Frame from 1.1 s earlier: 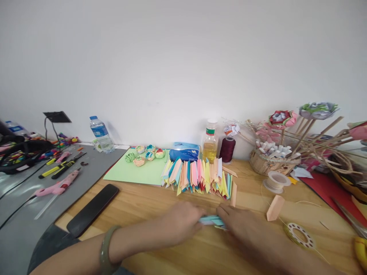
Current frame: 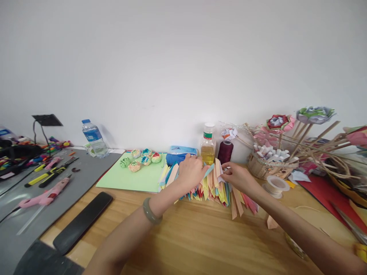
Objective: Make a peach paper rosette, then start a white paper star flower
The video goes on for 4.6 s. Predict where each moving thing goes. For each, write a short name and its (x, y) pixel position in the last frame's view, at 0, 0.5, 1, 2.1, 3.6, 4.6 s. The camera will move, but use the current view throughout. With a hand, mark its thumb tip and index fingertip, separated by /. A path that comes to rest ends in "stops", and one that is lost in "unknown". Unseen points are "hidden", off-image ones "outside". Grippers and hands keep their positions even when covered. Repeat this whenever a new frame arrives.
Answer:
stack of white, pink, peach and yellow folded strips: hidden (220, 167) (205, 171) (221, 185) (201, 171) (209, 174)
left hand: (208, 166)/(204, 164) (220, 156)/(227, 158) (213, 163)/(212, 171) (227, 178)/(232, 178) (204, 163)/(210, 162) (212, 167)/(217, 165)
right hand: (219, 171)/(220, 168) (224, 169)/(221, 172) (234, 191)/(245, 197) (222, 183)/(221, 192) (244, 179)/(247, 186) (248, 180)/(253, 190)

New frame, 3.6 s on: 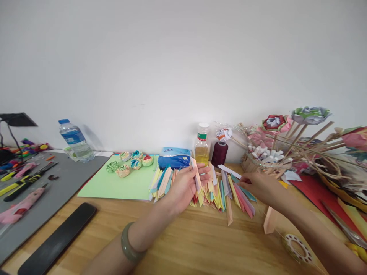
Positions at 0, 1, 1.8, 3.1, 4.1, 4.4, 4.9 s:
stack of white, pink, peach and yellow folded strips: (196, 176) (204, 179) (220, 191) (218, 193) (214, 237) (209, 227) (204, 224)
peach folded paper strip: hidden hidden (229, 193) (248, 249) (232, 238) (211, 226) hidden
left hand: (199, 167)/(205, 166) (208, 171)/(213, 169) (224, 184)/(226, 182) (224, 188)/(225, 185) (219, 229)/(217, 229) (209, 216)/(208, 217) (210, 221)/(212, 222)
right hand: (239, 181)/(243, 189) (244, 183)/(249, 193) (233, 181)/(238, 194) (222, 191)/(220, 204) (227, 227)/(241, 246) (209, 221)/(211, 236) (207, 230)/(208, 245)

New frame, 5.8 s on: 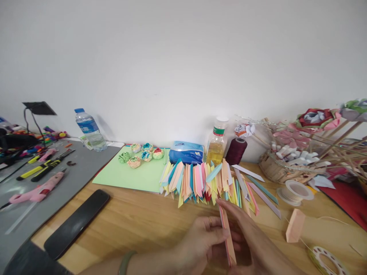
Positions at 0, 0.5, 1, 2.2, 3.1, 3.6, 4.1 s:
stack of white, pink, peach and yellow folded strips: (227, 235) (226, 235) (224, 234) (217, 214) (217, 219) (216, 214) (224, 229)
yellow folded paper strip: hidden hidden hidden (222, 211) (223, 211) (218, 209) (225, 229)
left hand: (234, 232)/(239, 230) (233, 228)/(240, 234) (227, 225)/(230, 223) (221, 211)/(226, 210) (223, 217)/(228, 213) (223, 217)/(227, 212) (230, 228)/(233, 222)
right hand: (238, 263)/(220, 204) outside/(220, 208) (238, 204)/(237, 198) (227, 228)/(231, 234) (226, 227)/(232, 239) (225, 238)/(225, 245) (225, 257)/(223, 206)

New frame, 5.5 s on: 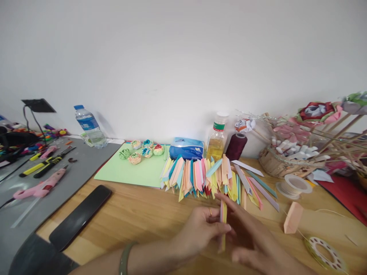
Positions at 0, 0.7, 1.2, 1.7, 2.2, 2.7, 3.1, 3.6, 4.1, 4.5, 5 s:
stack of white, pink, peach and yellow folded strips: (223, 225) (243, 234) outside outside outside (234, 256) (221, 241) (227, 249) stops
left hand: (236, 230)/(239, 233) (242, 247)/(248, 259) outside outside outside (231, 264)/(230, 254) (214, 189)/(215, 191) (215, 168)/(213, 162) (218, 161)/(220, 161) (228, 181)/(231, 183) (236, 189)/(237, 186)
right hand: (226, 250)/(223, 194) (247, 232)/(245, 235) outside/(261, 246) outside/(280, 264) outside/(237, 272) (238, 255)/(232, 258) (236, 236)/(233, 245) (259, 193)/(258, 198) (250, 174)/(251, 167) (253, 173)/(255, 168) (249, 174)/(248, 171)

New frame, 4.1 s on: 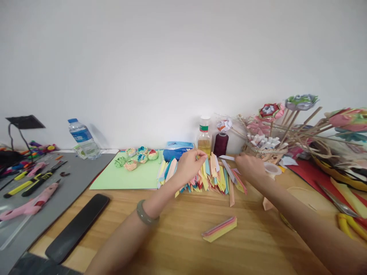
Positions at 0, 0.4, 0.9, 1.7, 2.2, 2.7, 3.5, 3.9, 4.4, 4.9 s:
stack of white, pink and peach folded strips: (228, 158) (229, 159) (227, 160) (213, 163) (211, 165) (196, 172) (215, 179) (215, 180) (216, 182) (212, 193)
pink folded paper strip: hidden hidden hidden hidden hidden (236, 183) (239, 164) (215, 177) (216, 177) (208, 186)
left hand: (205, 157)/(207, 157) (214, 171)/(217, 174) (221, 178)/(223, 176) (210, 158)/(210, 158) (207, 167)/(208, 164) (194, 164)/(195, 165) (220, 176)/(210, 176) (218, 173)/(210, 174) (223, 178)/(213, 175) (218, 187)/(208, 187)
right hand: (234, 167)/(235, 161) (236, 165)/(238, 161) (232, 166)/(231, 163) (224, 170)/(219, 170) (227, 171)/(224, 168) unknown

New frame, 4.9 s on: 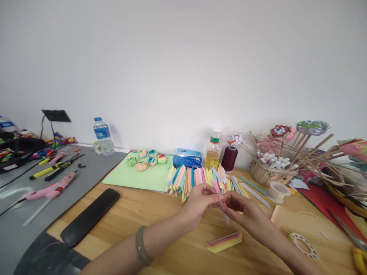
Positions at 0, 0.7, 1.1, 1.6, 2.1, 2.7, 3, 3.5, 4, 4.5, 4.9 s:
stack of white, pink and peach folded strips: (221, 202) (208, 201) (205, 196) (202, 194) (203, 194) (209, 202) (207, 203) (208, 204) (209, 206) (209, 202) (206, 199)
pink folded paper strip: (218, 194) (208, 200) (205, 196) (202, 193) (203, 193) hidden hidden hidden hidden hidden hidden
peach folded paper strip: (239, 209) (239, 209) (239, 209) (237, 207) (244, 185) (209, 195) hidden hidden hidden hidden hidden
left hand: (227, 196)/(217, 196) (209, 197)/(203, 197) (205, 190)/(199, 193) (203, 187)/(197, 190) (206, 192)/(200, 194) (211, 196)/(203, 199) (212, 197)/(204, 200) (212, 199)/(204, 201) (213, 199)/(204, 201) (211, 197)/(204, 198) (210, 195)/(202, 195)
right hand: (220, 204)/(221, 209) (235, 195)/(233, 198) (242, 189)/(241, 192) (237, 208)/(243, 216) (245, 193)/(251, 202) (212, 205)/(209, 210) (211, 209)/(208, 218) (232, 195)/(236, 196) (228, 197)/(228, 202) (222, 200)/(221, 202) (217, 208)/(211, 207)

